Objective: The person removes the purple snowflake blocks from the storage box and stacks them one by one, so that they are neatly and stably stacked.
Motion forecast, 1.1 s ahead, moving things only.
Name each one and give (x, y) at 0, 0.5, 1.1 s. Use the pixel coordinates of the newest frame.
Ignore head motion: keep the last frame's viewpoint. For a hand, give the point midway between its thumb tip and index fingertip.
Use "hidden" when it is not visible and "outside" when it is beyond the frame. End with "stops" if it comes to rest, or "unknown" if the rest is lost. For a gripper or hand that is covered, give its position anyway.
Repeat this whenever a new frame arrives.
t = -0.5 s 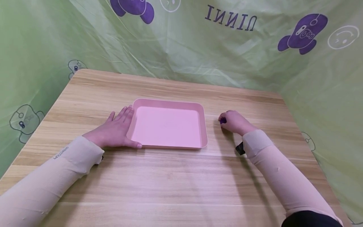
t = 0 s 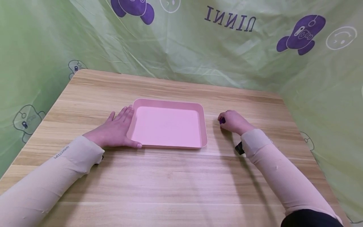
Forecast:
right hand: (221, 122) (226, 112) (237, 114)

